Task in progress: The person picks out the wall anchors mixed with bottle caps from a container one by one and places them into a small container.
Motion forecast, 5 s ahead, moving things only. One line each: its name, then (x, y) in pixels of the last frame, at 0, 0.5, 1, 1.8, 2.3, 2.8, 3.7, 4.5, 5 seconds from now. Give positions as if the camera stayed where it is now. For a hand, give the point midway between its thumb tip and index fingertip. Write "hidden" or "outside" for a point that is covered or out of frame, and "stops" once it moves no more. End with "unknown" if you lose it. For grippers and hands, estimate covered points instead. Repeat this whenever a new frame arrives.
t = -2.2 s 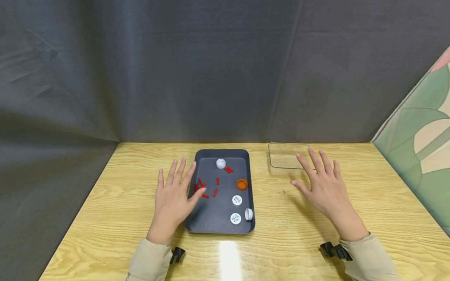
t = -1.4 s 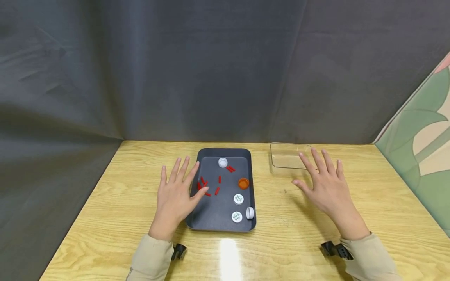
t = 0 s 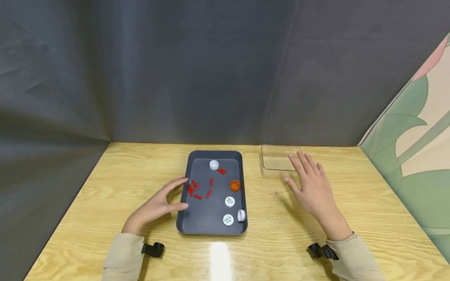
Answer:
red wall anchor: (212, 182) (212, 182) (212, 182) (212, 182) (212, 182) (212, 182) (211, 182) (212, 181) (219, 176)
right hand: (291, 166) (286, 168) (263, 172) (227, 173) (218, 178) (215, 182) (215, 185) (216, 183) (224, 179)

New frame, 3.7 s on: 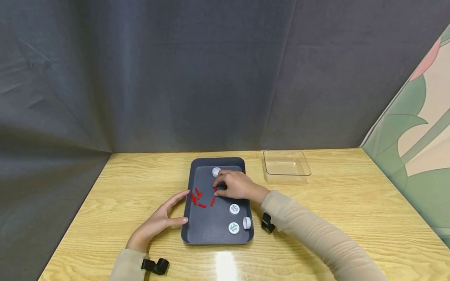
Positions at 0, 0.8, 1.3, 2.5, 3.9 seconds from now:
red wall anchor: (215, 189) (217, 187) (224, 183) (266, 165) (271, 175)
right hand: (219, 192) (220, 190) (228, 185) (270, 167) (271, 164)

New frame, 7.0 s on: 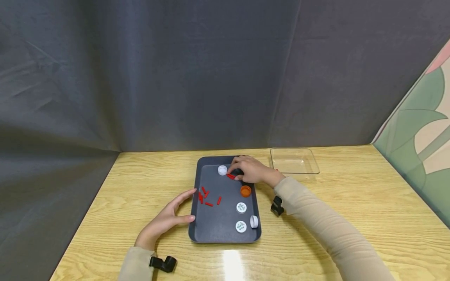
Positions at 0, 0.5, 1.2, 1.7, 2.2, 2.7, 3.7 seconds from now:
red wall anchor: (232, 176) (232, 175) (232, 171) (239, 169) (253, 166) (270, 161) (278, 164)
right hand: (235, 177) (236, 177) (236, 172) (243, 171) (256, 167) (274, 162) (283, 164)

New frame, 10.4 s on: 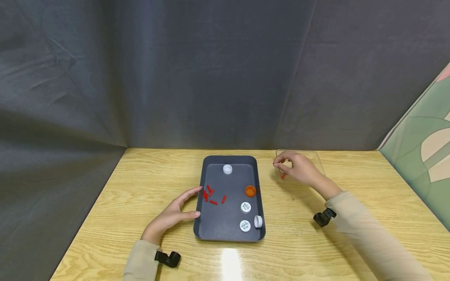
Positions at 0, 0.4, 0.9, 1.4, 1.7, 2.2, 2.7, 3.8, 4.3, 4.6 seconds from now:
red wall anchor: (275, 165) (284, 166) (291, 167) (291, 180) stops
right hand: (280, 166) (288, 167) (296, 168) (297, 168) (296, 165) (285, 163) (268, 164) (238, 180) (230, 191) (229, 195)

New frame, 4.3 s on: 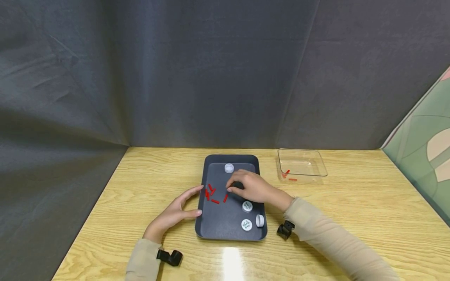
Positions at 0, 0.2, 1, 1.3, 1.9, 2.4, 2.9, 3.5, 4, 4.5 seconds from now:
red wall anchor: (225, 198) (225, 198) (226, 199) (226, 200) (226, 198) (229, 192) (242, 183) (260, 175) (275, 170) (291, 167)
right hand: (232, 190) (231, 194) (231, 200) (232, 201) (232, 198) (235, 193) (249, 185) (268, 177) (283, 171) (299, 168)

